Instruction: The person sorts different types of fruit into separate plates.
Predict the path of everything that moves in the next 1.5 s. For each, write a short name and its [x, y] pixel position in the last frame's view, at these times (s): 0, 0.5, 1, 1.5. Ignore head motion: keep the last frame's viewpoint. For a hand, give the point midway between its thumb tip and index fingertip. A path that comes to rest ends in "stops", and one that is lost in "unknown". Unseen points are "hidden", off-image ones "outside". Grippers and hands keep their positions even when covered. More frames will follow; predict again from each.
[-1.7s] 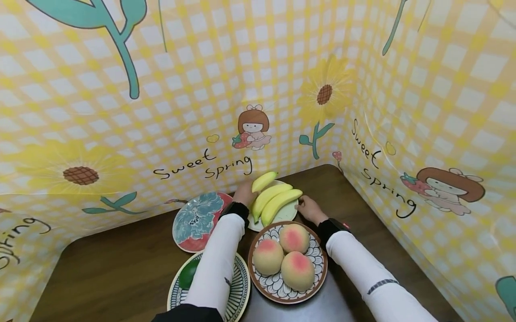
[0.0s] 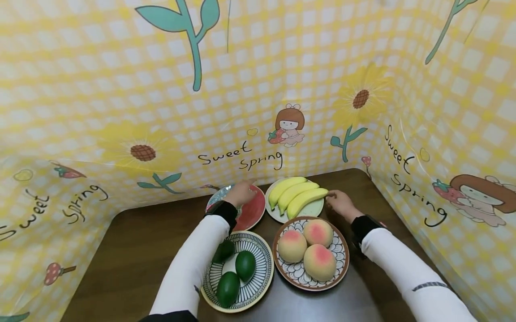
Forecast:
left hand: [249, 185] [223, 189] [202, 216] [202, 214]
right hand: [319, 195] [320, 181] [312, 201] [316, 208]

